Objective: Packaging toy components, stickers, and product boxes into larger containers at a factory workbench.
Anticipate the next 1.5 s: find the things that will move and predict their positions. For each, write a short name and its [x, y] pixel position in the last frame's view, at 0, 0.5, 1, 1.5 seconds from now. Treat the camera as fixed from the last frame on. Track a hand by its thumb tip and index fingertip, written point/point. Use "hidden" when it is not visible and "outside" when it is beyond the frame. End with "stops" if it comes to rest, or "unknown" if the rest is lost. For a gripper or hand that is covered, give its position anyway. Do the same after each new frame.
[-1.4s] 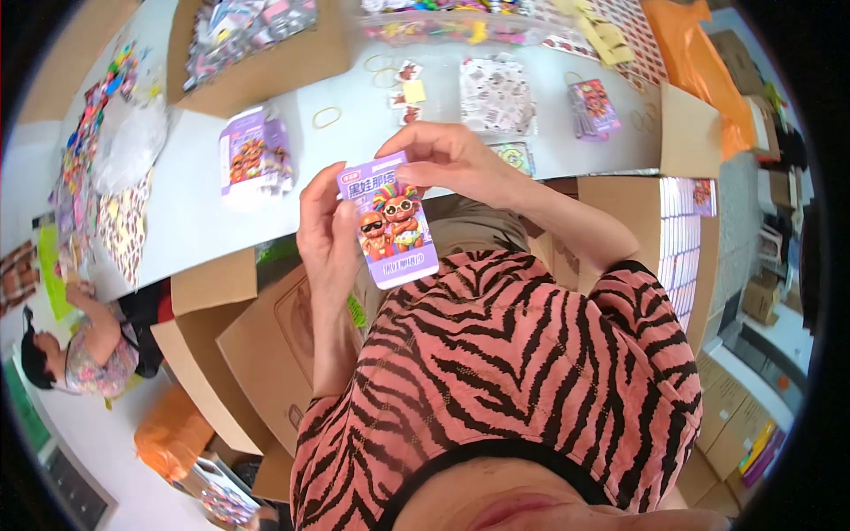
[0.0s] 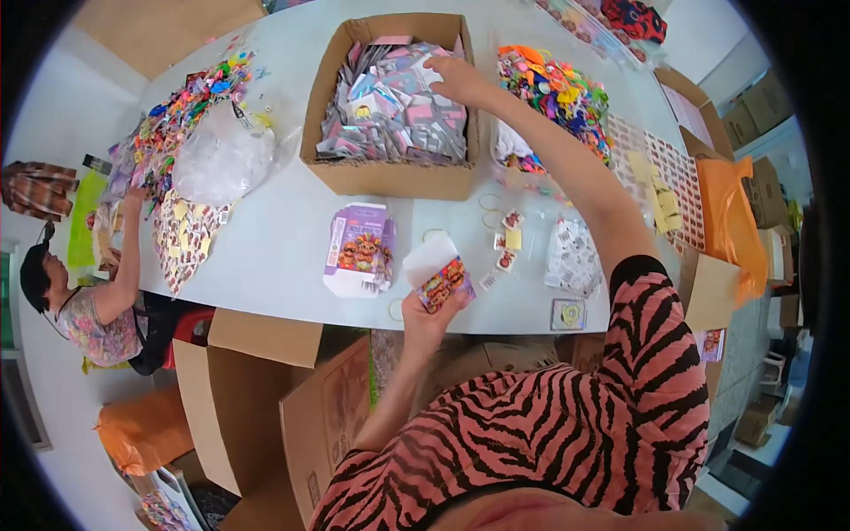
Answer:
purple cartoon toy box: [441, 280] [429, 271] [434, 270] [465, 283]
pink and blue foil packet: hidden [404, 84] [430, 123] [489, 266]
left hand: [459, 293]/[455, 273] [450, 282]/[444, 264] [456, 286]/[445, 262] [477, 299]/[468, 274]
right hand: [426, 87]/[423, 68] [414, 101]/[409, 65] [458, 96]/[431, 73] [514, 251]/[477, 242]

